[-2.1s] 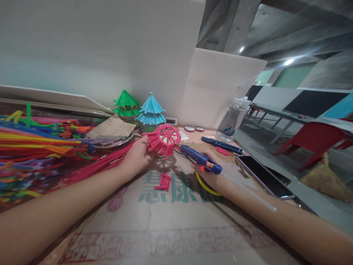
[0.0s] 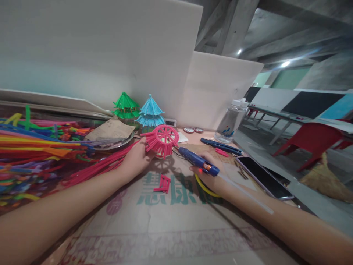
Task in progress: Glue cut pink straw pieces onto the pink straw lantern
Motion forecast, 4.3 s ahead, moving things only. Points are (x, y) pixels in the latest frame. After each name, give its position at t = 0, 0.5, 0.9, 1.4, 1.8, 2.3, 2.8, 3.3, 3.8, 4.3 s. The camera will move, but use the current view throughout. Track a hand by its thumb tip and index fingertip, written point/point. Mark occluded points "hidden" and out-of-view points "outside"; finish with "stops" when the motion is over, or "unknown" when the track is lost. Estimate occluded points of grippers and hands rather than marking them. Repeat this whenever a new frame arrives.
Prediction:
blue hot glue gun: (199, 161) (198, 161) (209, 141) (190, 127) (186, 133) (186, 134) (185, 134) (179, 129) (185, 131) (186, 131)
right hand: (189, 167)/(191, 161) (190, 167)/(191, 161) (202, 146)/(200, 148) (185, 133)/(186, 135) (189, 139)/(190, 136) (184, 158)/(182, 161) (187, 146)/(191, 142) (176, 135)/(180, 138) (185, 138)/(188, 137) (174, 165)/(175, 164)

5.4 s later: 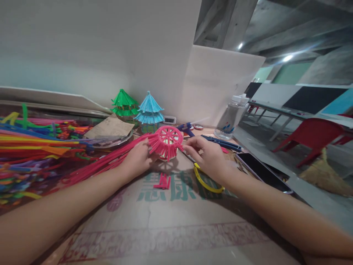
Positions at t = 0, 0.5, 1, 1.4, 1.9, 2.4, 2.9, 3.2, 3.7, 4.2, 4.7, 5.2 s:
right hand: (184, 146)/(185, 149) (183, 149)/(187, 155) (181, 152)/(186, 158) (183, 144)/(187, 151) (175, 153)/(180, 158) (173, 155)/(178, 159) (170, 156)/(177, 160) (183, 153)/(185, 146) (177, 158)/(171, 149) (178, 156)/(172, 147) (178, 157)/(175, 146) (177, 157)/(176, 148)

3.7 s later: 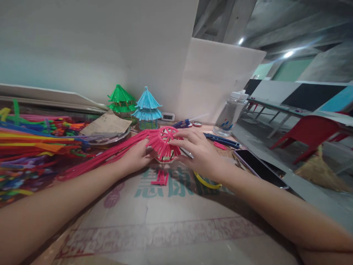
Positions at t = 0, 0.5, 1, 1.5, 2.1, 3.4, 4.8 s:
right hand: (175, 154)/(168, 145) (176, 152)/(169, 143) (176, 154)/(172, 143) (174, 153)/(173, 144) (173, 157)/(171, 141) (178, 150)/(171, 143) (170, 167)/(173, 170)

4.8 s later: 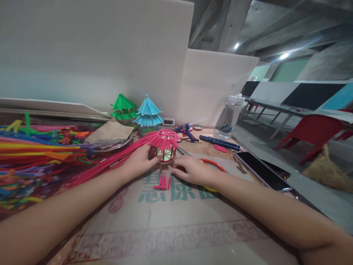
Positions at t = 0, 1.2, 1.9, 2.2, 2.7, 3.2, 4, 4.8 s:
pink straw lantern: hidden (167, 147) (168, 148) (165, 146) (165, 146) (165, 146) (161, 142) (162, 142)
blue hot glue gun: (185, 130) (185, 130) (185, 130) (185, 130) (185, 130) (182, 129) (191, 149) (189, 157)
right hand: (172, 171)/(175, 174) (174, 156)/(180, 166) (173, 158)/(180, 168) (174, 155)/(176, 164) (194, 137)/(195, 136) (184, 138)/(185, 135) (190, 156)/(193, 157) (183, 164)/(195, 165)

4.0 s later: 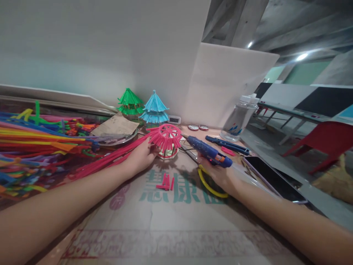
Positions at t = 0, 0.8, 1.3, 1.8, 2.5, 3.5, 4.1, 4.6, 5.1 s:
blue hot glue gun: (209, 152) (203, 160) stops
right hand: (197, 157)/(200, 159) (189, 165)/(201, 167) (190, 167)/(199, 168) (190, 167)/(197, 167) (189, 166)/(196, 166) (189, 167)/(196, 166) (190, 166)/(196, 166) (192, 166)/(195, 165) (193, 166)/(197, 167)

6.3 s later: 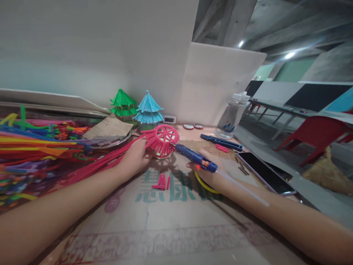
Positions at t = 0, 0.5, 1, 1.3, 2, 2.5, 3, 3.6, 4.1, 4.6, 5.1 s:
blue hot glue gun: (196, 158) (196, 157) (201, 154) (203, 132) (185, 129) stops
short pink straw piece: (168, 183) (168, 183) (168, 183) (168, 183) (168, 183) (170, 184) (174, 146) (178, 150) (178, 152) (178, 151) hidden
right hand: (187, 163)/(193, 163) (187, 164)/(192, 163) (189, 160)/(194, 161) (197, 134)/(195, 141) (192, 138)/(193, 135) (172, 182)/(168, 184) (179, 153)/(178, 152) (181, 158)/(183, 167) (178, 160)/(187, 169) (177, 158)/(185, 168) (178, 160)/(177, 148)

